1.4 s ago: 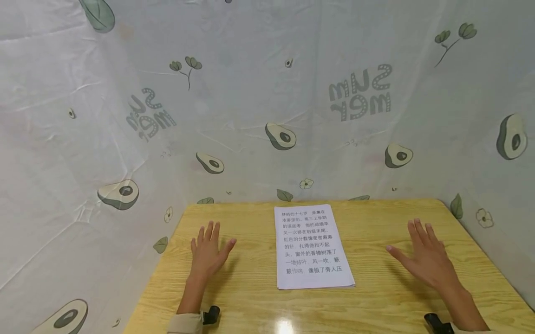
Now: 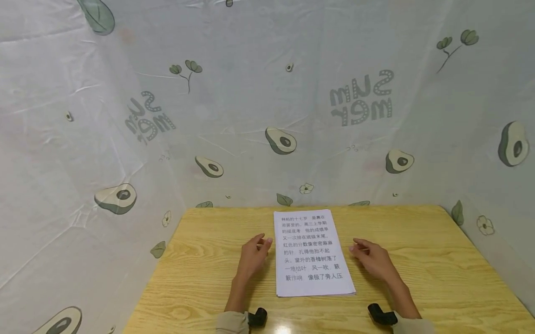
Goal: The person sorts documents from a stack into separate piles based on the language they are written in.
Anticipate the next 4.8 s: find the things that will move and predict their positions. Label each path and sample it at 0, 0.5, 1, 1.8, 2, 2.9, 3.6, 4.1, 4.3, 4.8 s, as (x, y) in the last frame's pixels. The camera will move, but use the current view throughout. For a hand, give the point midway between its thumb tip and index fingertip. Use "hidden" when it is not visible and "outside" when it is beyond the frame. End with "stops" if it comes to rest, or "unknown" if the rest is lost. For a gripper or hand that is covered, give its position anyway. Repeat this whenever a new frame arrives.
white sheet with Chinese text: (310, 250) (310, 250) (309, 249) (310, 251) (311, 251) (310, 252) (310, 250) (309, 246) (307, 245) (293, 244)
left hand: (273, 236) (281, 241) (284, 247) (285, 250) (285, 248) (285, 248) (287, 247) (283, 244) (280, 243) (266, 243)
right hand: (357, 245) (351, 249) (346, 253) (346, 255) (345, 254) (344, 254) (343, 249) (345, 247) (344, 245) (330, 246)

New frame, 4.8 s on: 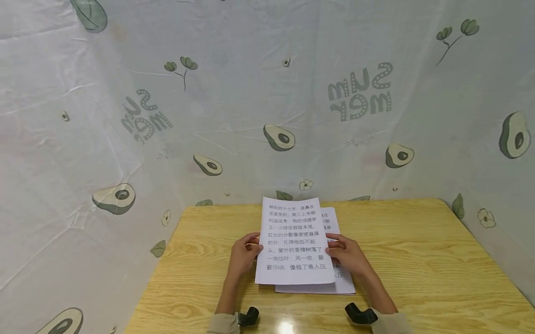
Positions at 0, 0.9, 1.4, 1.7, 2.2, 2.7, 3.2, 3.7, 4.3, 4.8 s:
white sheet with Chinese text: (293, 241) (253, 247) (242, 251) stops
left hand: (266, 240) (229, 246) (217, 250) (216, 251) (216, 250) (220, 245) (253, 240) (275, 238) (283, 241) (284, 245)
right hand: (330, 242) (290, 247) (278, 250) (276, 252) (276, 251) (288, 248) (316, 244) (345, 241) (350, 244) (346, 247)

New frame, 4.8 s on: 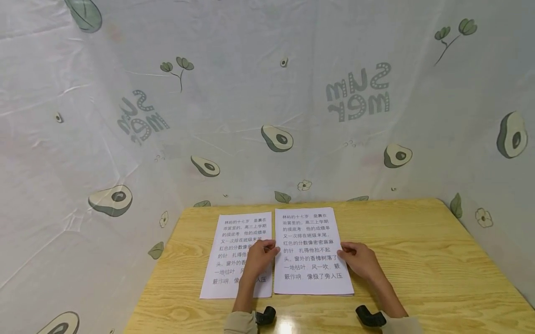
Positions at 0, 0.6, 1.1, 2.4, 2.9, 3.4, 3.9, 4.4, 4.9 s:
white sheet with Chinese text: (309, 249) (310, 248) (310, 248) (295, 243) (280, 245) (264, 247) (248, 252) (241, 253) (242, 253)
left hand: (283, 246) (287, 243) (286, 244) (268, 243) (253, 245) (238, 248) (223, 252) (216, 251) (216, 252)
right hand: (345, 248) (343, 246) (345, 246) (331, 242) (317, 243) (301, 246) (284, 251) (276, 253) (276, 254)

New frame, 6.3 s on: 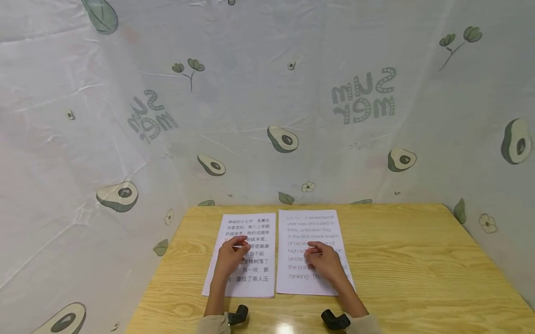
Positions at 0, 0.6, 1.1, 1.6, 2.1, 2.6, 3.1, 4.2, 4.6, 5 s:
white sheet with English text: (312, 250) (312, 250) (312, 250) (312, 250) (312, 249) (312, 249) (312, 249) (319, 247) (332, 246) (347, 248)
left hand: (254, 242) (278, 240) (286, 242) (285, 243) (287, 247) (287, 246) (289, 244) (293, 243) (305, 242) (319, 243)
right hand: (312, 249) (338, 247) (351, 246) (350, 250) (348, 251) (348, 251) (343, 250) (354, 247) (368, 246) (385, 248)

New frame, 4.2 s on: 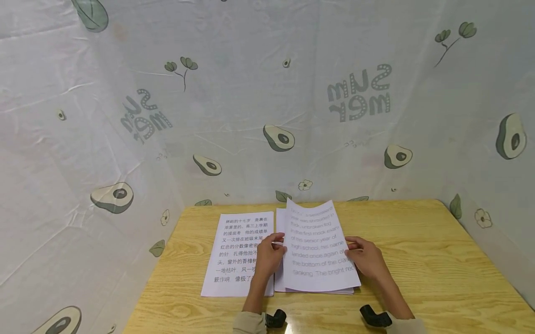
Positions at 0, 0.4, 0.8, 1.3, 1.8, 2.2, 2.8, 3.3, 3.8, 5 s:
white sheet with English text: (316, 246) (329, 244) (344, 245) (364, 247) (377, 249) (384, 248) stops
left hand: (290, 242) (303, 240) (317, 241) (336, 242) (346, 243) (352, 244) (355, 245) (333, 242) (300, 241) (279, 243)
right hand: (351, 245) (365, 244) (382, 245) (402, 247) (416, 248) (424, 249) (425, 252) (408, 247) (370, 244) (348, 245)

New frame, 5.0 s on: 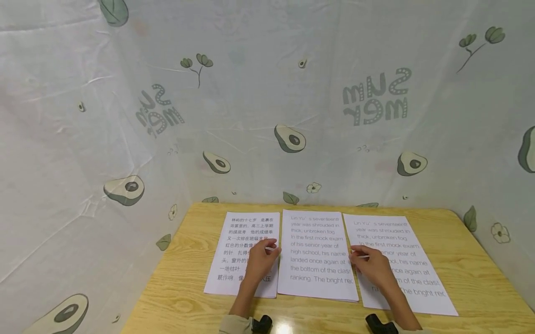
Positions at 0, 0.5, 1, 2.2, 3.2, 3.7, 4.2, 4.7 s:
white sheet with English text: (315, 252) (315, 253) (315, 253) (315, 252) (323, 247) (347, 251) (366, 252) (385, 256)
left hand: (284, 245) (286, 248) (288, 251) (291, 248) (294, 246) (318, 248) (335, 248) (353, 250)
right hand: (355, 252) (354, 254) (351, 255) (350, 252) (361, 249) (388, 252) (408, 256) (427, 261)

